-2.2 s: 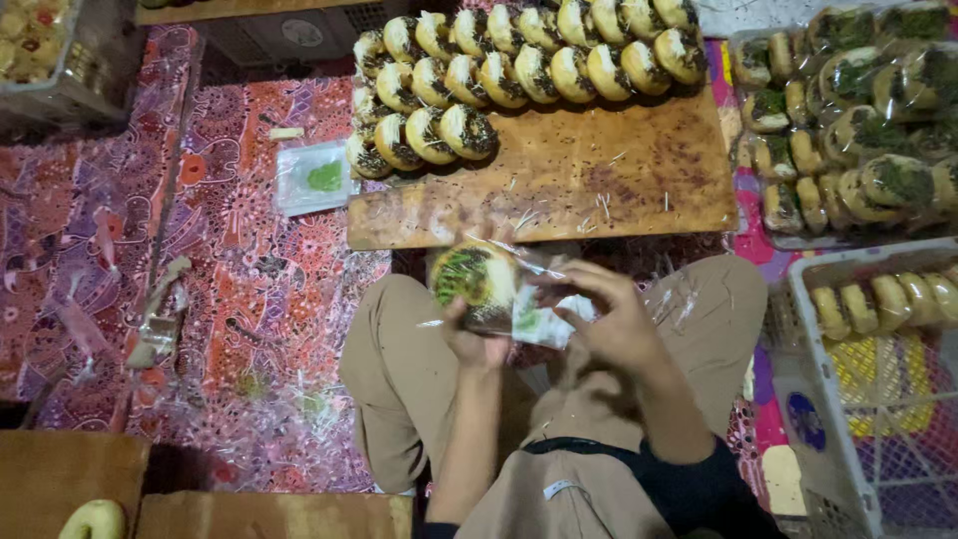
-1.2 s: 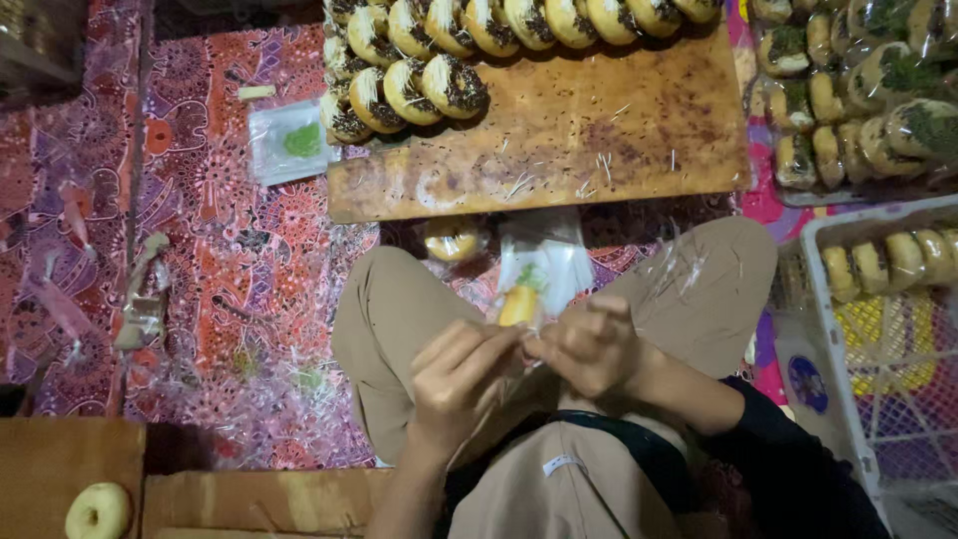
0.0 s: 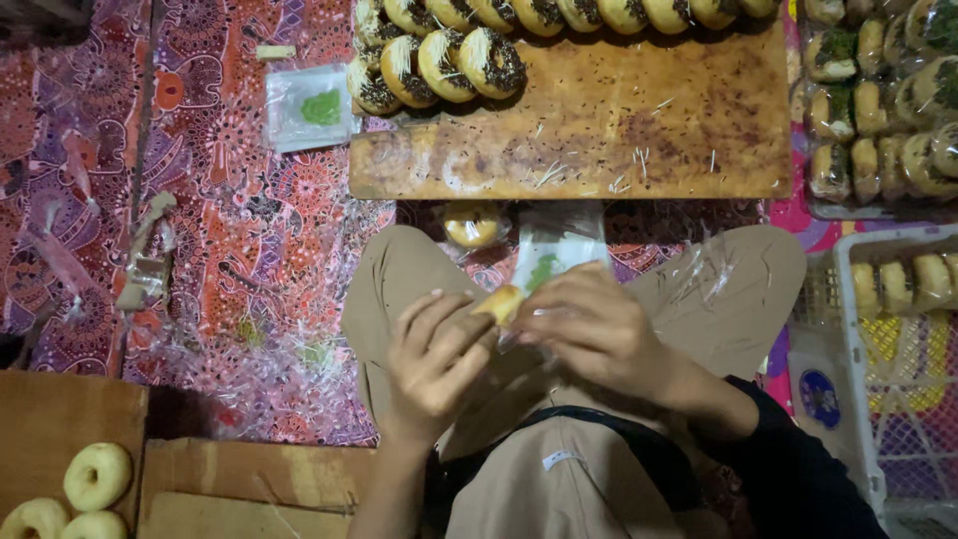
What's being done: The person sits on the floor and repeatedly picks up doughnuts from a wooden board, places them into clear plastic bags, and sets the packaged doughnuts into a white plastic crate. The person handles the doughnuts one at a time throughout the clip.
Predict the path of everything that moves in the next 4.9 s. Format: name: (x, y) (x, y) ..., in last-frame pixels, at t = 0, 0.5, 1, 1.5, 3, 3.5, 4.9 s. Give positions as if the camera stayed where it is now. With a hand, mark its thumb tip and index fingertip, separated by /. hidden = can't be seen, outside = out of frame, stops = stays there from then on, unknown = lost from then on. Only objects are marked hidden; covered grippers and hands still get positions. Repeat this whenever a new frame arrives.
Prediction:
chocolate and cheese doughnut: (500, 305) (503, 298) (474, 322) (441, 300) (482, 394) (942, 377) (892, 393)
stack of bagged doughnuts: (473, 226) (473, 226) (473, 226) (473, 226) (467, 343) outside (924, 385)
clear plastic bag with green logo: (503, 313) (505, 307) (477, 322) (444, 304) (482, 394) (942, 377) (892, 393)
clear plastic bag with green logo: (557, 255) (557, 255) (557, 255) (557, 255) (557, 255) (557, 255) (564, 280)
left hand: (495, 353)/(488, 333) (487, 339)/(486, 320) (415, 257)/(420, 265) (421, 317)/(424, 329) (498, 423)/(501, 373) (682, 374)/(682, 291) (554, 273)/(519, 264)
right hand: (545, 334)/(533, 318) (541, 336)/(535, 323) (500, 292)/(504, 283) (480, 297)/(481, 300) (494, 423)/(461, 370) (892, 390)/outside (576, 264)/(571, 259)

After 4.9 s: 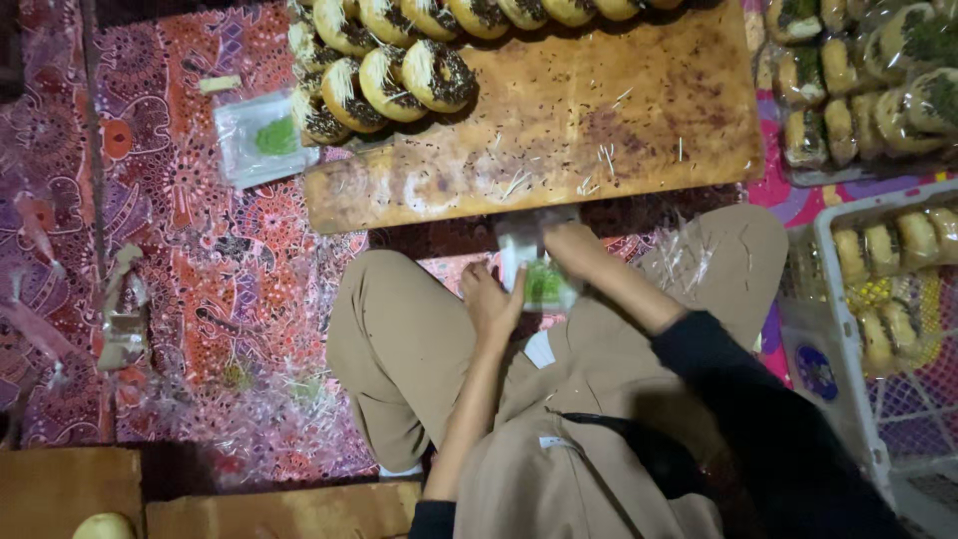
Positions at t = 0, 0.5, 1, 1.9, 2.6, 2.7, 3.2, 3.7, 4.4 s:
chocolate and cheese doughnut: (439, 76) (439, 76) (447, 81) (485, 258) (527, 361) (563, 366) (498, 345) (455, 348) (437, 305)
clear plastic bag with green logo: (540, 274) (540, 222) (360, 261) (406, 260) (527, 366) (567, 375) (499, 359) (458, 353) (441, 310)
left hand: (528, 270)/(493, 263) (580, 261)/(582, 224) (313, 240)/(330, 235) (350, 274)/(379, 229) (486, 333)/(484, 305) (532, 350)/(521, 335) (479, 386)/(473, 379) (396, 303)/(399, 305) (405, 323)/(401, 328)
right hand: (552, 255)/(546, 250) (559, 258)/(549, 226) (420, 121)/(478, 52) (498, 302)/(503, 237) (540, 362)/(514, 336) (573, 350)/(542, 317) (573, 342)/(553, 322) (523, 257)/(518, 253) (474, 301)/(475, 307)

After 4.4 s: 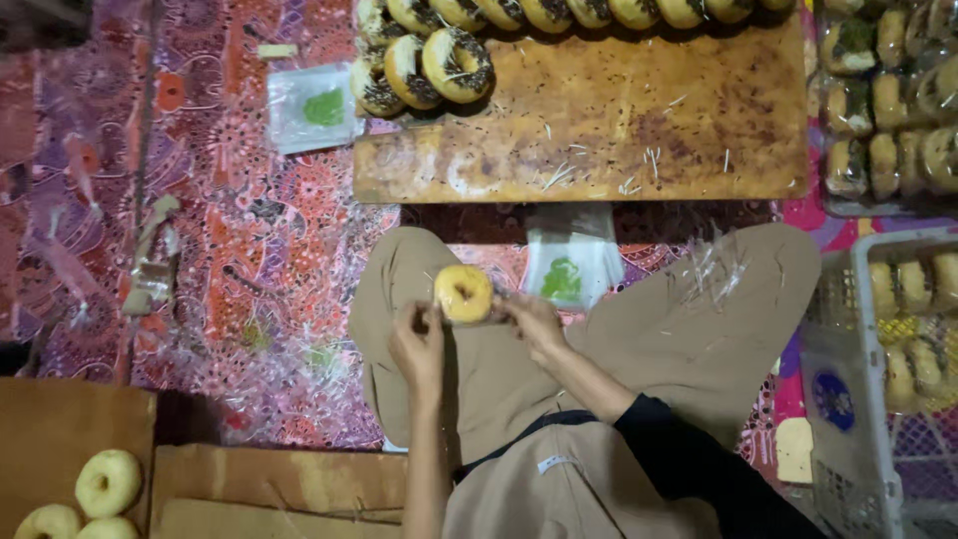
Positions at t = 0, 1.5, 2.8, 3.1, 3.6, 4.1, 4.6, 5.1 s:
chocolate and cheese doughnut: (463, 293) (485, 236) (485, 236) (485, 236) (485, 236) (485, 236) (485, 236) hidden
chocolate and cheese doughnut: (457, 64) (519, 114) (615, 353) (581, 316) (495, 318) (496, 315) (480, 303) (495, 232)
clear plastic bag with green logo: (465, 298) (485, 236) (485, 236) (485, 236) (485, 236) (485, 236) (485, 236) hidden
clear plastic bag with green logo: (569, 266) (364, 249) (612, 350) (577, 315) (498, 317) (500, 319) (484, 307) (495, 232)
left hand: (434, 301)/(429, 306) (316, 253)/(333, 231) (566, 331)/(558, 320) (574, 347)/(566, 341) (452, 255)/(452, 261) (454, 249)/(455, 252) (452, 313)/(451, 321) (529, 244)/(499, 225)
right hand: (499, 293)/(499, 299) (524, 162)/(536, 64) (623, 315)/(603, 278) (597, 372)/(582, 349) (521, 275)/(507, 238) (561, 303)/(550, 255) (547, 301)/(546, 303) (567, 266)/(570, 265)

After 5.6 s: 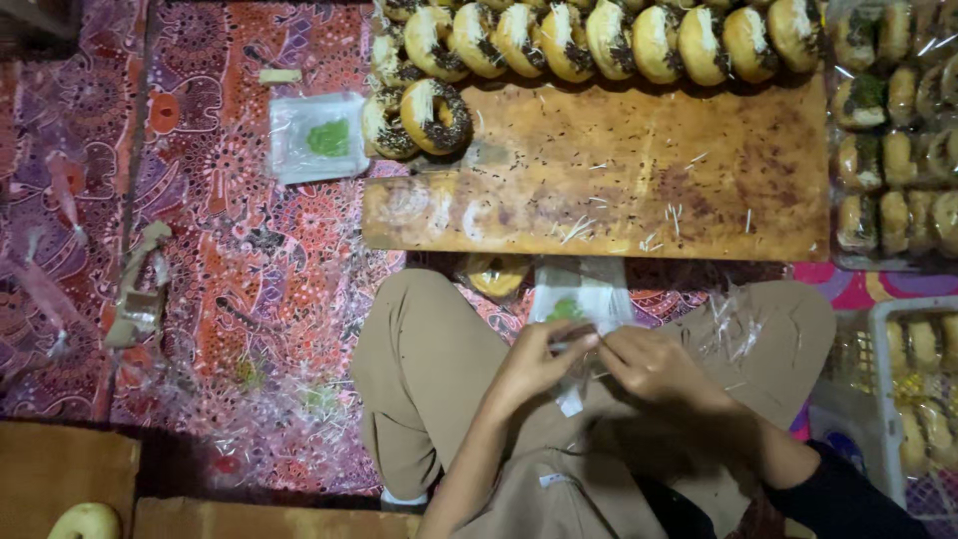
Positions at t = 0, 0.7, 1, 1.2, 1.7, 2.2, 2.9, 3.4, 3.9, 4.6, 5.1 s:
chocolate and cheese doughnut: (436, 117) (436, 117) (438, 115) (513, 158) (495, 280) (457, 304) (598, 471) (543, 442) (529, 416) (456, 351) (479, 265)
clear plastic bag with green logo: (569, 326) (405, 253) (364, 271) (345, 287) (409, 275) (439, 345) outside (563, 515) (538, 455) (460, 358) (479, 266)
clear plastic bag with green logo: (579, 293) (579, 293) (579, 293) (579, 293) (579, 293) (579, 293) (579, 293) (579, 293) (579, 293) (579, 293) (548, 305)
left hand: (590, 338)/(580, 314) (365, 244)/(374, 221) (327, 289)/(337, 272) (312, 298)/(321, 281) (372, 277)/(399, 248) (422, 338)/(444, 240) (548, 420)/(545, 408) (508, 462)/(512, 453) (522, 459)/(512, 456) (429, 366)/(425, 373) (467, 264)/(449, 246)
right hand: (618, 362)/(610, 345) (438, 262)/(445, 256) (427, 153)/(466, 70) (549, 190)/(563, 115) (513, 317)/(530, 244) (479, 352)/(496, 280) (628, 406)/(596, 384) (621, 380)/(618, 357) (557, 466)/(547, 437) (497, 352)/(493, 353) (547, 295)/(561, 283)

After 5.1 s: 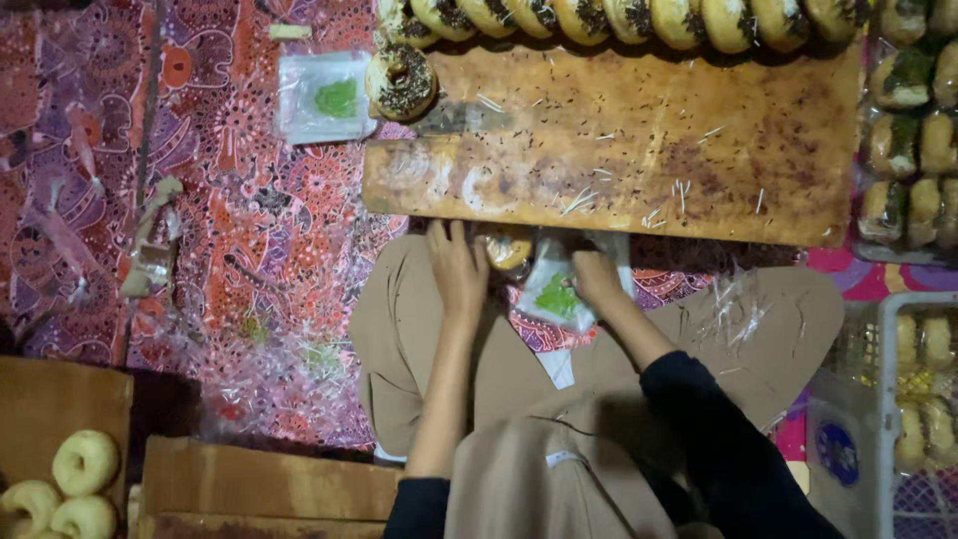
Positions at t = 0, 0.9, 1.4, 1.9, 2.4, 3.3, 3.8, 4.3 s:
chocolate and cheese doughnut: (401, 82) (393, 77) (579, 127) (488, 277) (534, 296) (531, 457) (454, 284) (517, 252)
clear plastic bag with green logo: (561, 290) (341, 271) (369, 266) (464, 294) (521, 324) outside (455, 306) (519, 253)
left hand: (481, 244)/(464, 225) (303, 269)/(318, 261) (327, 274)/(364, 254) (426, 271)/(440, 229) (531, 293)/(526, 259) (535, 478)/(527, 463) (426, 309)/(421, 307) (501, 225)/(464, 209)
right hand: (562, 280)/(577, 269) (378, 118)/(427, 43) (584, 181)/(629, 95) (507, 326)/(530, 260) (582, 331)/(591, 310) (662, 295)/(665, 286) (499, 283)/(500, 287) (535, 238)/(544, 238)

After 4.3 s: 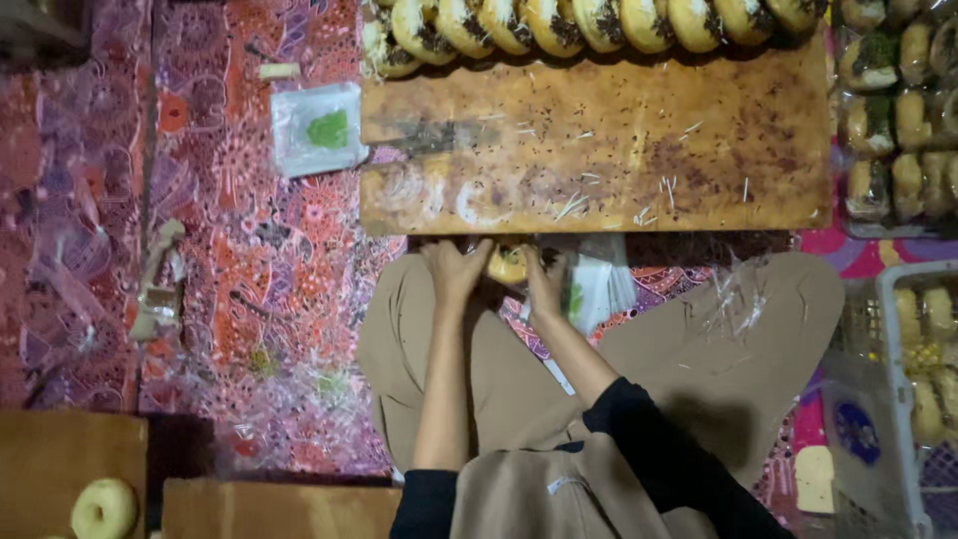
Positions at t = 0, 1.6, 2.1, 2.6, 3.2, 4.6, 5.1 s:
chocolate and cheese doughnut: (509, 262) outside hidden hidden hidden hidden hidden
chocolate and cheese doughnut: (795, 10) (795, 10) (795, 10) (795, 10) (795, 10) (597, 325) (583, 349)
clear plastic bag with green logo: (509, 262) outside hidden hidden hidden hidden hidden
clear plastic bag with green logo: (590, 290) (590, 290) (552, 285) (611, 292) (555, 211) (500, 283) (518, 312)
left hand: (491, 237)/(455, 225) (521, 309)/(534, 304) (547, 294)/(523, 271) (631, 279)/(635, 281) (523, 180)/(533, 170) (470, 281)/(478, 259) (467, 299)/(468, 274)
right hand: (525, 247)/(534, 246) outside (562, 276)/(570, 270) (663, 319)/(652, 290) (716, 91)/(791, 36) (582, 356)/(695, 251) (583, 372)/(656, 265)

